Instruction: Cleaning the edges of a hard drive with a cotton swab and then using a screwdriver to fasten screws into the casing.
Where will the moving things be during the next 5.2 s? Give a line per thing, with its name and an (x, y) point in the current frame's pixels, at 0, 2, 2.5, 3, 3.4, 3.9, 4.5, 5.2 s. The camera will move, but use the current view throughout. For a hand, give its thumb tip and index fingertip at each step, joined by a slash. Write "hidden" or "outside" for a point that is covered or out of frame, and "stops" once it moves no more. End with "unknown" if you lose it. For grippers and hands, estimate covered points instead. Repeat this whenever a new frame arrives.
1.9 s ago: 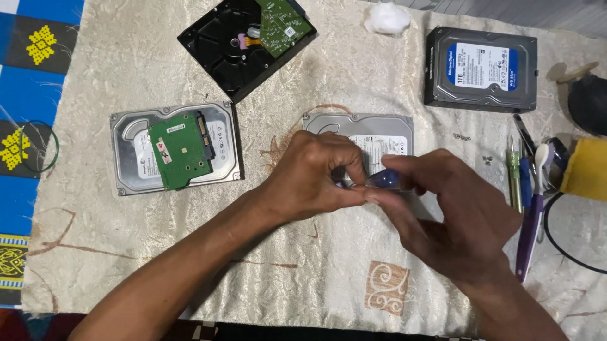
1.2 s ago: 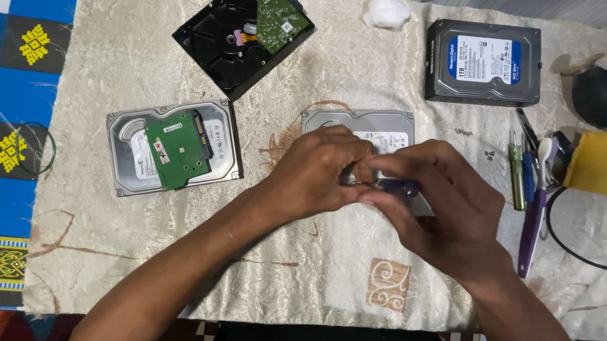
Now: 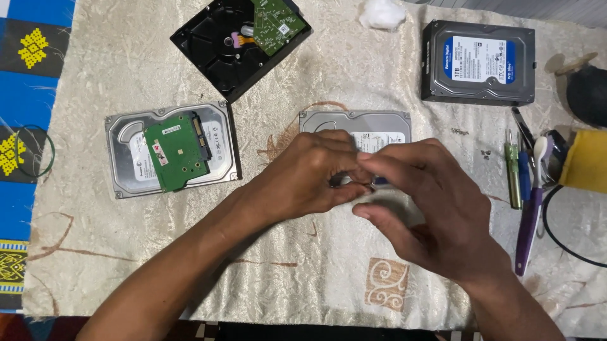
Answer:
silver hard drive with white label: (357, 145) (356, 149) (356, 149) (356, 149) (356, 149) (359, 150) (381, 152) (380, 152)
blue-handled screwdriver: (377, 181) (592, 146) outside outside outside (503, 154) (381, 176) (362, 198)
left hand: (368, 191)/(370, 183) (351, 197)/(339, 195) (392, 181)/(384, 190) (480, 164)/(477, 165) (483, 129)/(478, 129) (322, 210)/(338, 99) (326, 215)/(339, 105) (331, 210)/(342, 112)
right hand: (360, 200)/(367, 166) outside outside unknown

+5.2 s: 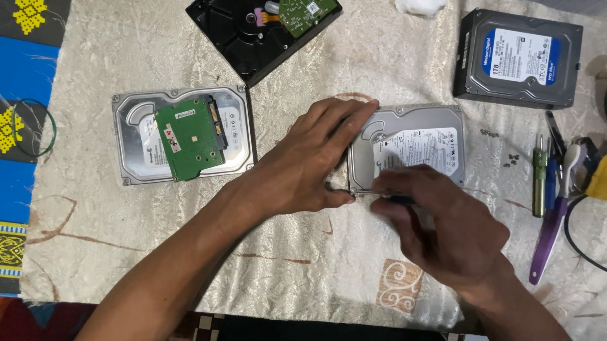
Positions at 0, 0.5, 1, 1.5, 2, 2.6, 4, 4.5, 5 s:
silver hard drive with white label: (406, 149) (407, 149) (407, 145) (408, 148) (410, 149) (408, 149) (407, 146) (423, 148) (423, 148)
blue-handled screwdriver: (391, 198) (382, 206) (390, 218) (394, 200) (396, 200) (385, 212) (479, 181) outside outside
left hand: (349, 205)/(373, 104) (366, 206)/(393, 167) (365, 191)/(404, 147) (356, 192)/(399, 174) (387, 203)/(381, 192) (387, 203)/(378, 190) (355, 196)/(366, 177) (374, 194)/(368, 183) (536, 162)/(519, 160)
right hand: (377, 204)/(377, 184) (366, 210)/(377, 184) (391, 211)/(361, 204) (387, 205)/(389, 170) (359, 220)/(383, 179) (400, 213)/(383, 195) (496, 185)/(501, 158) outside outside

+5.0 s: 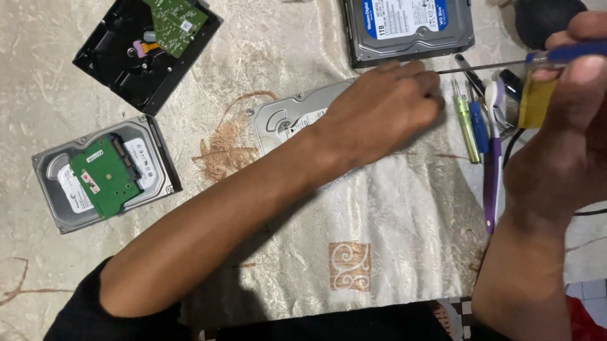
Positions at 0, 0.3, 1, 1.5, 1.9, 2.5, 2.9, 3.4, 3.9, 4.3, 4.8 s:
silver hard drive with white label: (313, 128) (313, 128) (313, 128) (312, 131) (306, 164) stops
blue-handled screwdriver: (541, 60) (557, 57) (398, 70) (284, 79) (266, 99) (249, 104) (251, 99) (232, 110) (240, 102) (221, 104) (218, 119)
left hand: (430, 114)/(422, 116) (439, 121)/(427, 118) (293, 96)/(295, 81) (287, 199)/(254, 74) (279, 214)/(246, 89) (284, 221)/(242, 90) (284, 221)/(244, 91) (284, 223)/(242, 92) (280, 223)/(241, 89) (281, 221)/(248, 98) (281, 216)/(247, 107)
right hand: (593, 72)/(574, 37) (605, 75)/(592, 36) unknown

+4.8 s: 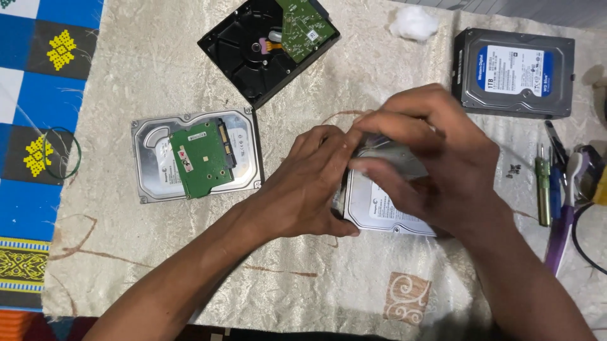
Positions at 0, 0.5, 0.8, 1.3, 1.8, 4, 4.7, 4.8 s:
blue-handled screwdriver: (375, 142) (389, 143) (383, 139) (381, 145) (387, 132) hidden outside outside
left hand: (355, 235)/(363, 128) (378, 205)/(379, 140) (367, 147)/(373, 141) (377, 152)/(376, 128) (363, 146)/(361, 142) (499, 162)/(513, 158) (513, 150)/(520, 150) (496, 152)/(505, 149)
right hand: (366, 149)/(368, 126) (389, 152)/(356, 121) (352, 138)/(374, 106) (371, 154)/(360, 109) (355, 140)/(384, 97) unknown

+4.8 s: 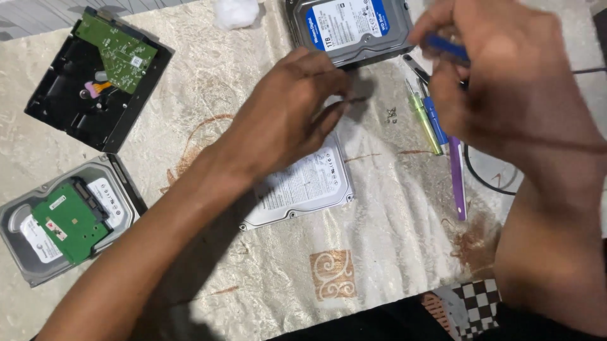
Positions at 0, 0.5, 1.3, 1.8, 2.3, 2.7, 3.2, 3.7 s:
silver hard drive with white label: (290, 181) (290, 181) (287, 176) (283, 178) (268, 181) (262, 184) stops
blue-handled screwdriver: (446, 46) (404, 109) (337, 149) (337, 149) (317, 168) (309, 170) (295, 168) (307, 157)
left hand: (339, 108)/(345, 103) (196, 193)/(193, 167) (268, 234)/(234, 142) (273, 229)/(250, 186) (268, 223)/(264, 194) (233, 198)/(225, 169) (220, 197)/(220, 172) (216, 191)/(212, 166)
right hand: (443, 60)/(434, 46) (409, 127)/(391, 102) (343, 216)/(313, 126) (344, 212)/(308, 124) (283, 203)/(265, 160) (269, 195)/(248, 162) (265, 174)/(238, 170) (275, 171)/(257, 167)

